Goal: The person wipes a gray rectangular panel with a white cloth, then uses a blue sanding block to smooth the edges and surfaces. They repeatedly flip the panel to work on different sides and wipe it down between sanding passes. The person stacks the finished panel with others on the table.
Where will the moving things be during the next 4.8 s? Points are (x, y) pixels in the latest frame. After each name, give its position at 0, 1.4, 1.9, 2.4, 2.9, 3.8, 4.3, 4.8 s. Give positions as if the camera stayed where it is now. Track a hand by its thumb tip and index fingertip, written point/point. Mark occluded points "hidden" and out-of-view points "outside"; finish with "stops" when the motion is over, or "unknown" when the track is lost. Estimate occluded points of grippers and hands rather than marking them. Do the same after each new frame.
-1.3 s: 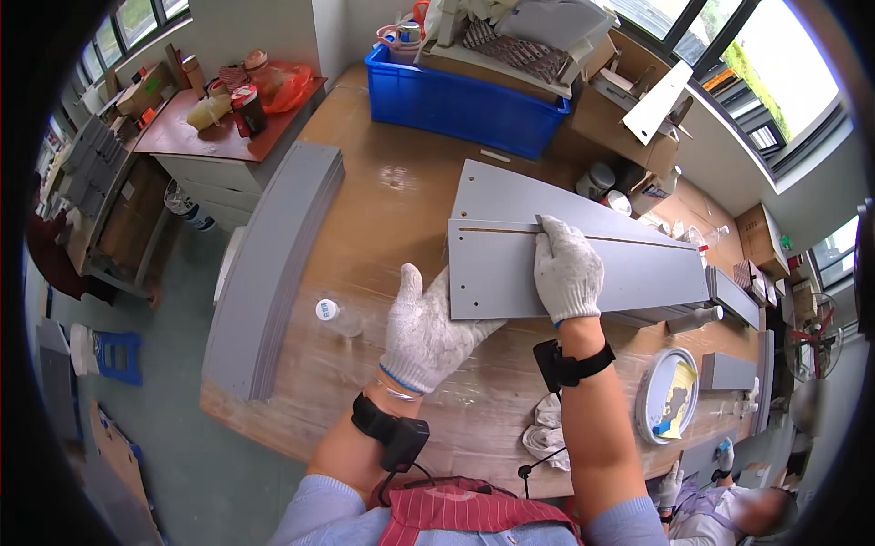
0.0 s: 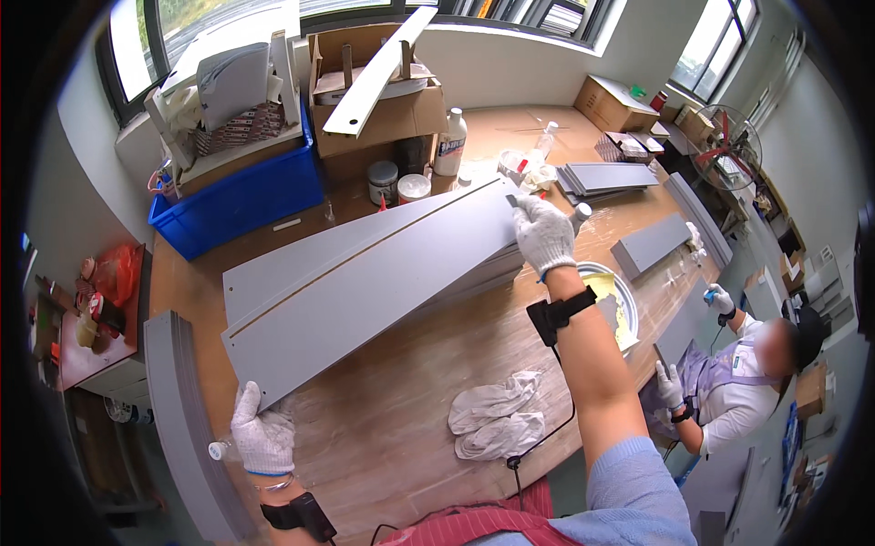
long gray grooved panel: (376, 289) (364, 288) (358, 292) (366, 323) (360, 346) (372, 283) (359, 291) (359, 290)
blue sanding block: (607, 347) (607, 347) (607, 347) (607, 347) (607, 347) (606, 346) (618, 324) (616, 324)
left hand: (248, 386)/(249, 367) (221, 399)/(230, 386) (217, 387)/(235, 371) (279, 435)/(265, 415) (280, 460)/(266, 431) (233, 446)/(243, 438) (231, 459)/(239, 450) (231, 462)/(241, 452)
right hand: (517, 213)/(517, 206) (515, 289)/(522, 275) (547, 267)/(543, 257) (510, 283)/(487, 279) (489, 299)/(479, 289) (602, 353)/(611, 344) (613, 331)/(623, 317) (612, 330)/(622, 317)

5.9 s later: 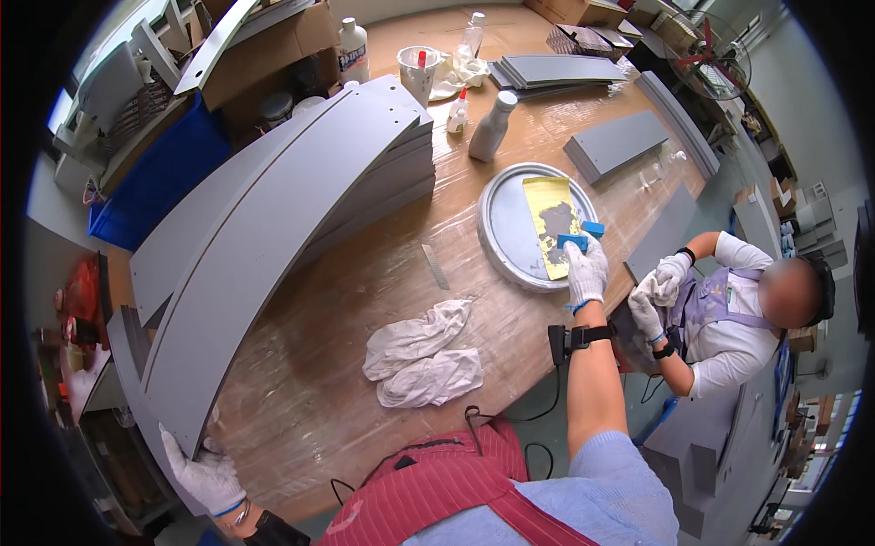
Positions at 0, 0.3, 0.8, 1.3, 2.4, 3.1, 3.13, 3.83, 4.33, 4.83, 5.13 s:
long gray grooved panel: (264, 239) (258, 248) (204, 329) (150, 362) (143, 388) (180, 374) (180, 374) (179, 375) (183, 374) (196, 358) (201, 352)
blue sanding block: (571, 242) (559, 233) (466, 246) (133, 483) (122, 463) (108, 422) (109, 422) (113, 413) (112, 410) (116, 397) (120, 394)
left hand: (164, 432)/(169, 419) (162, 431)/(169, 415) (150, 444)/(172, 407) (147, 437)/(174, 394) (148, 433)/(185, 392) (190, 414)/(195, 374) (190, 414)/(195, 374) (186, 414)/(195, 375) (190, 414)/(198, 374) (204, 407)/(208, 370) (211, 406)/(209, 375)
right hand: (565, 245)/(573, 234) (576, 235)/(561, 227) (491, 273)/(481, 187) (174, 467)/(123, 437) (150, 441)/(122, 430) (142, 381)/(123, 367) (143, 382)/(125, 368) (151, 380)/(130, 364) (151, 374)/(129, 358) (156, 366)/(142, 341) (161, 365)/(147, 342)

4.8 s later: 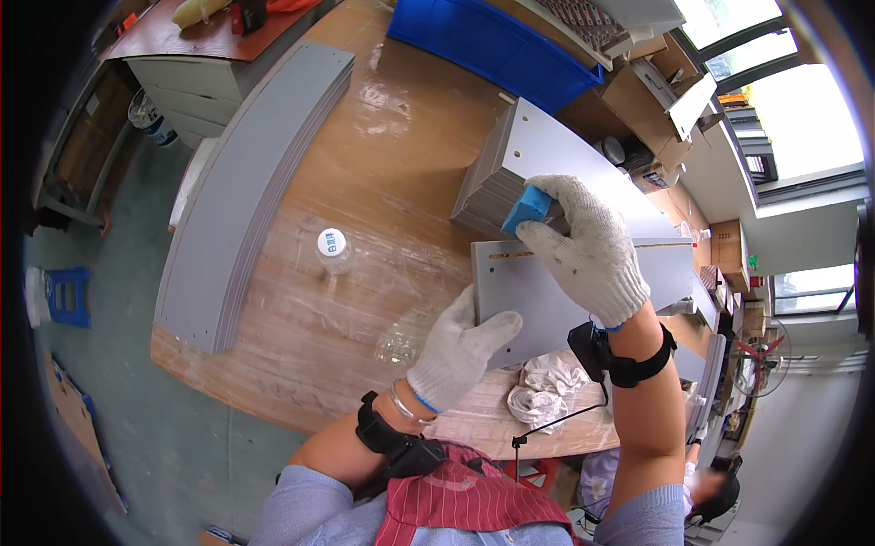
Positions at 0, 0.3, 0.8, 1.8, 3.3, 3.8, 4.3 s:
long gray grooved panel: (585, 293) (585, 292) (604, 286) (563, 268) (536, 243) (519, 237) (558, 230)
blue sanding block: (528, 212) (522, 220) (526, 222) (678, 230) (709, 239) (691, 273) (700, 300)
left hand: (518, 318)/(512, 281) (508, 319)/(508, 283) (480, 320)/(479, 289) (435, 304)/(428, 273) (373, 303)/(354, 266) (349, 287)/(334, 267) (416, 311)/(387, 268)
right hand: (524, 232)/(532, 193) (524, 237)/(531, 200) (530, 243)/(537, 207) (679, 236)/(683, 222) (711, 242)/(706, 239) (694, 277)/(689, 272) (702, 301)/(700, 298)

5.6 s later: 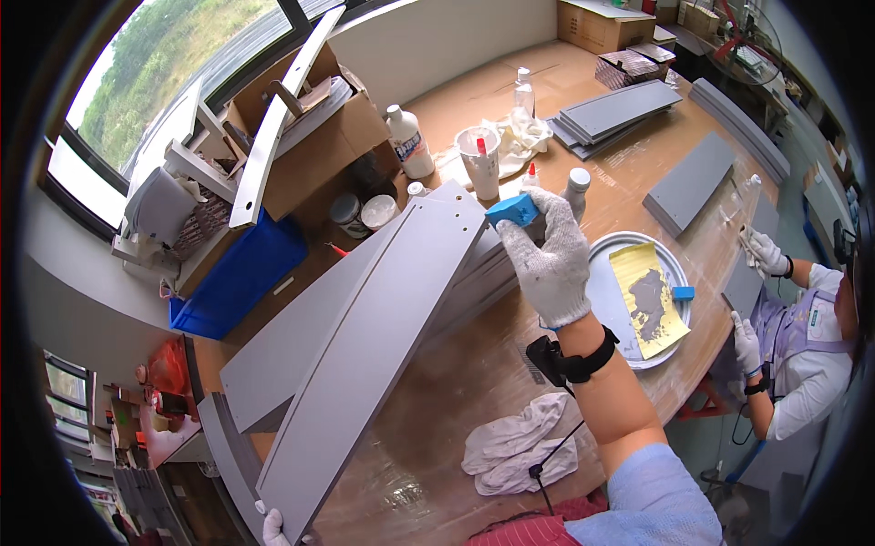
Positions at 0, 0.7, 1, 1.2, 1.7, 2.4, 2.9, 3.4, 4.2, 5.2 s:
long gray grooved panel: (379, 334) (383, 347) (383, 354) (385, 354) (376, 382) (327, 448) (306, 477) (299, 489) (282, 512) (308, 486)
blue sanding block: (513, 213) (456, 290) (373, 446) (398, 382) (348, 459) (316, 534) outside outside outside outside
left hand: (270, 512)/(273, 503) (275, 512)/(276, 500) (279, 509)/(275, 499) (282, 508)/(274, 498) (286, 509)/(289, 492) (282, 507)/(297, 488) (279, 512)/(298, 493) (264, 514)/(282, 493) (269, 533)/(289, 514) (271, 532)/(288, 525)
right hand: (504, 225)/(525, 196) (462, 293)/(481, 260) (403, 431)/(396, 406) (430, 369)/(440, 336) (396, 441)/(393, 421) (371, 510)/(357, 500) (356, 540)/(332, 539) outside outside outside

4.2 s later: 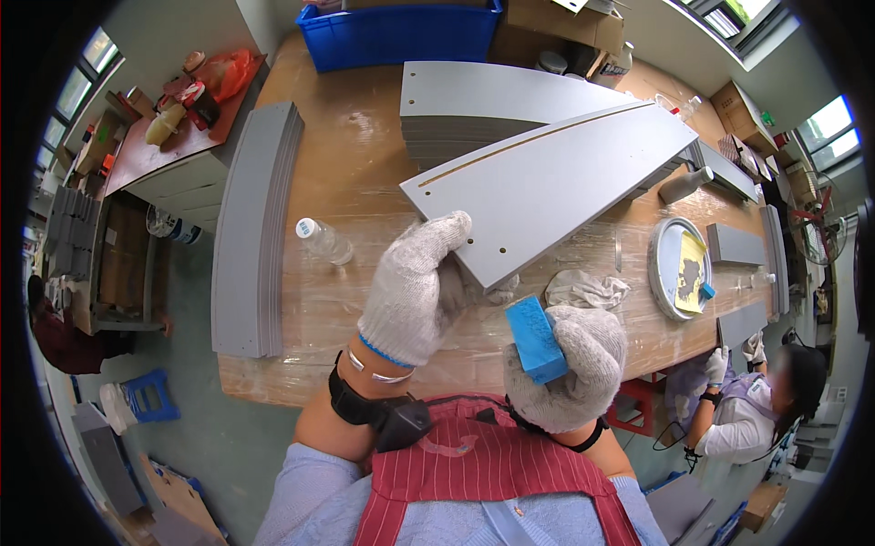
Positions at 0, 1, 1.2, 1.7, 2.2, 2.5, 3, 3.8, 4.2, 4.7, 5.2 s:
long gray grooved panel: (567, 180) (581, 181) (580, 159) (555, 143) (544, 155) (565, 165) (565, 172) (556, 167) (547, 181) (562, 162) (575, 162)
blue sanding block: (536, 340) (571, 334) (645, 299) (688, 293) (690, 301) stops
white cloth: (588, 295) (588, 295) (588, 295) (588, 295) (588, 295) (576, 308) (639, 146) (353, 245) (558, 165) (431, 270) (483, 231)
left hand: (457, 216)/(489, 208) (445, 219)/(468, 224) (421, 213)/(434, 226) (379, 217)/(393, 227) (382, 223)/(393, 228) (385, 215)/(416, 224) (389, 216)/(450, 202) (445, 243)/(463, 226) (412, 227)/(463, 203) (369, 235)/(418, 251) (436, 244)/(441, 226)
right hand: (508, 355)/(553, 325) (539, 343)/(585, 324) (621, 303)/(656, 286) (678, 293)/(690, 285) (612, 314)/(625, 292) (570, 330)/(574, 315) (651, 155)/(651, 134) (375, 243)/(374, 225) (570, 165)/(559, 144) (444, 297)/(435, 262) (506, 258)/(510, 218)

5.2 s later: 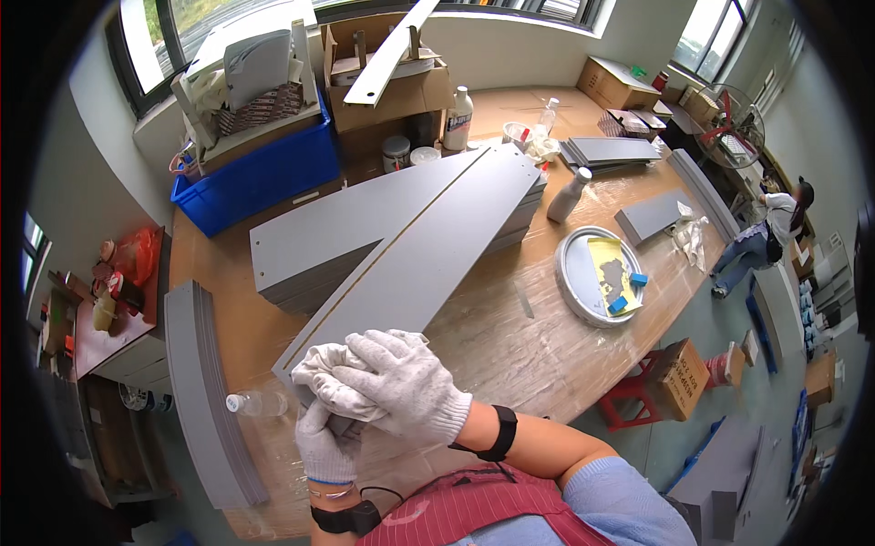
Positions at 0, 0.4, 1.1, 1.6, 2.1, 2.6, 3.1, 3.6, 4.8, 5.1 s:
long gray grooved panel: (417, 259) (402, 274) (408, 253) (409, 259) (428, 264) (368, 256) (356, 255) (363, 273) (331, 338) (325, 348)
blue sanding block: (617, 304) (617, 304) (617, 304) (617, 304) (617, 304) (617, 304) (617, 304) (620, 301) (273, 424) (274, 434)
white cloth: (339, 378) (443, 218) (520, 166) (419, 334) (409, 368) (440, 342) (495, 383) stops
left hand: (321, 392)/(325, 371) (310, 414)/(308, 398) (304, 408)/(306, 395) (313, 403)/(323, 389) (318, 426)/(300, 392) (288, 394)/(289, 374) (280, 401)/(292, 387) (280, 410)/(295, 385) (290, 425)/(334, 384) (286, 425)/(330, 382)
right hand: (365, 394)/(349, 364) (449, 228)/(445, 199) (509, 172)/(518, 160) (413, 345)/(417, 329) (394, 360)/(390, 350) (456, 373)/(445, 336) (584, 317)/(591, 306) (617, 305)/(626, 293) (307, 415)/(268, 398) (305, 420)/(266, 409)

